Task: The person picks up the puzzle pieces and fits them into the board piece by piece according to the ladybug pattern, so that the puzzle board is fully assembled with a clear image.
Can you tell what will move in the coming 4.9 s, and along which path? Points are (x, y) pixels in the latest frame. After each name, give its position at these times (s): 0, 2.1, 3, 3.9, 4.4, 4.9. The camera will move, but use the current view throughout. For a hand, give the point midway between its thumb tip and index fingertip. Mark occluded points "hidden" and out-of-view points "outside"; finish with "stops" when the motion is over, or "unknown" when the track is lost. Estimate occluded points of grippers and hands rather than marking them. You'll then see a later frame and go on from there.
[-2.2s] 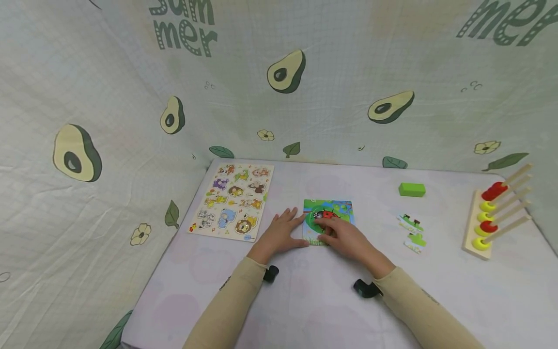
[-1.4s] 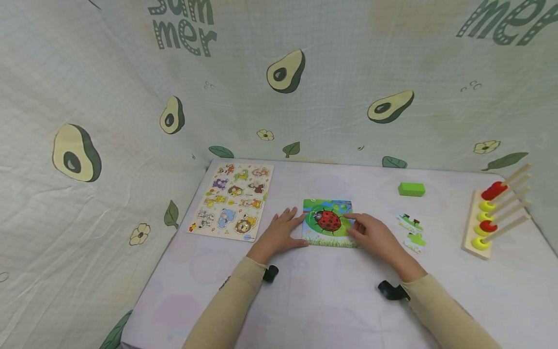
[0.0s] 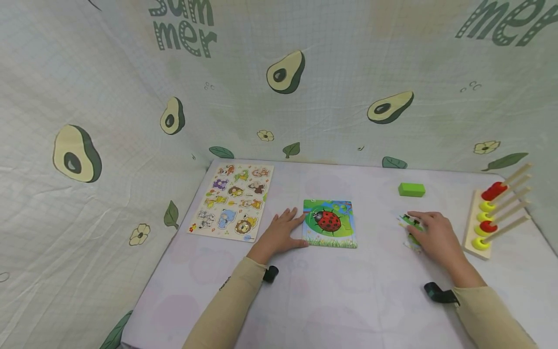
green and white puzzle piece with ladybug legs: (408, 222) (393, 223) (372, 227) (340, 232) (331, 233) (329, 234)
right hand: (415, 223) (402, 223) (381, 226) (348, 233) (338, 235) (335, 236)

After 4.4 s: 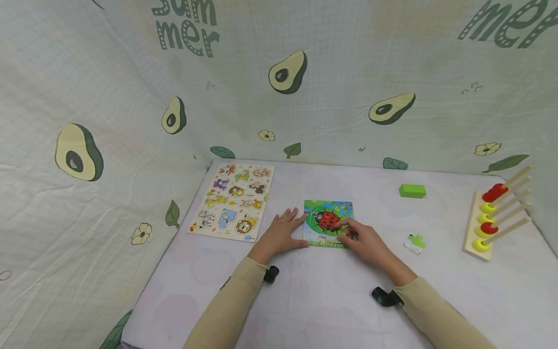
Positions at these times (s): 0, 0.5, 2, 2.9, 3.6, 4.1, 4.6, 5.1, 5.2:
right hand: (339, 235) (336, 237) (331, 240) (332, 237) (349, 234) (374, 234) (400, 237) (421, 244) (423, 245)

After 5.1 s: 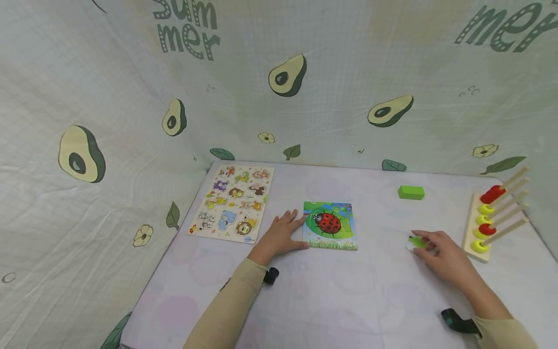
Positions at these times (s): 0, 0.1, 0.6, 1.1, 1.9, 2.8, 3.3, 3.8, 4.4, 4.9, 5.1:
green and white corner puzzle piece: (418, 243) (418, 243) (416, 244) (414, 244) (404, 240) (375, 236) (359, 234) (350, 235) (345, 236) stops
right hand: (419, 245) (421, 246) (423, 247) (421, 244) (412, 238) (381, 233) (366, 232) (356, 234) (350, 234) (349, 236) (349, 239)

